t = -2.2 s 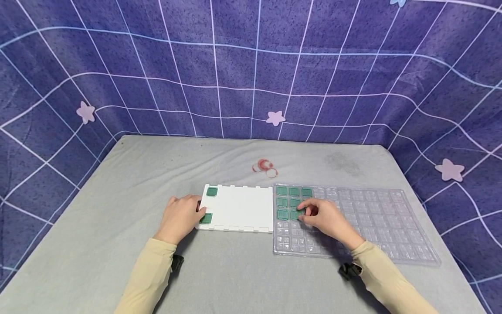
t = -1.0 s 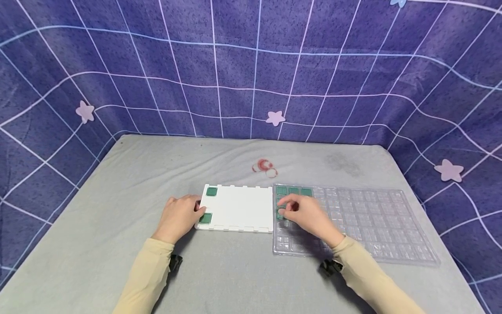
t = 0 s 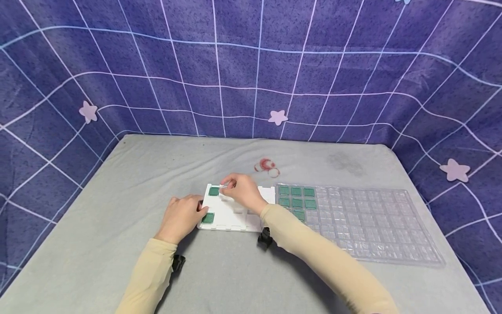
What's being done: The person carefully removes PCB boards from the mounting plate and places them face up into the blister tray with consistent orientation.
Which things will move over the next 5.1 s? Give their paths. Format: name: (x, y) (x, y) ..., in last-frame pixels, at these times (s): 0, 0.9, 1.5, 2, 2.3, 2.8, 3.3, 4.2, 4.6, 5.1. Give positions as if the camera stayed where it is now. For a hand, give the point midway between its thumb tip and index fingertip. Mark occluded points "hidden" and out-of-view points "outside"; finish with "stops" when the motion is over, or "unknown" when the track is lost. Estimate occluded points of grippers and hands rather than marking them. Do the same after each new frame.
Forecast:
small green square PCB: (214, 191) (214, 191) (214, 191) (214, 191) (213, 191) (215, 191) (217, 190) (226, 192) (239, 199) (258, 205)
right hand: (216, 187) (211, 191) (210, 193) (210, 192) (210, 192) (211, 192) (214, 192) (223, 193) (236, 201) (257, 207)

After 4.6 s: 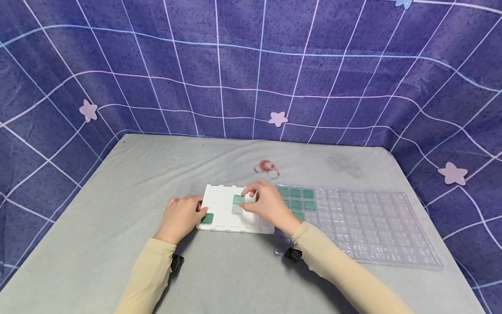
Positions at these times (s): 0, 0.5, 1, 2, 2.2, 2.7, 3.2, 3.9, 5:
small green square PCB: (238, 200) (258, 206) (280, 208) (311, 216) stops
left hand: (196, 211) (197, 211) (197, 211) (197, 210) (197, 211) (197, 211) (197, 211) (199, 199) (200, 195)
right hand: (236, 202) (256, 208) (278, 210) (309, 217) (309, 218) (309, 218) (309, 218) (306, 216) (227, 210)

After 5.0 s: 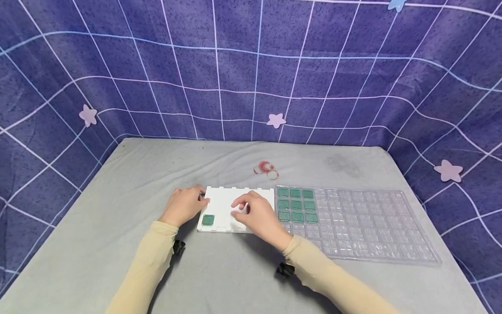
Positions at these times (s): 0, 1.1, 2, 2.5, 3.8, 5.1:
small green square PCB: (208, 220) (208, 220) (207, 220) (208, 219) (233, 222) (296, 227)
right hand: (228, 211) (205, 221) (205, 221) (205, 221) (231, 222) (294, 228)

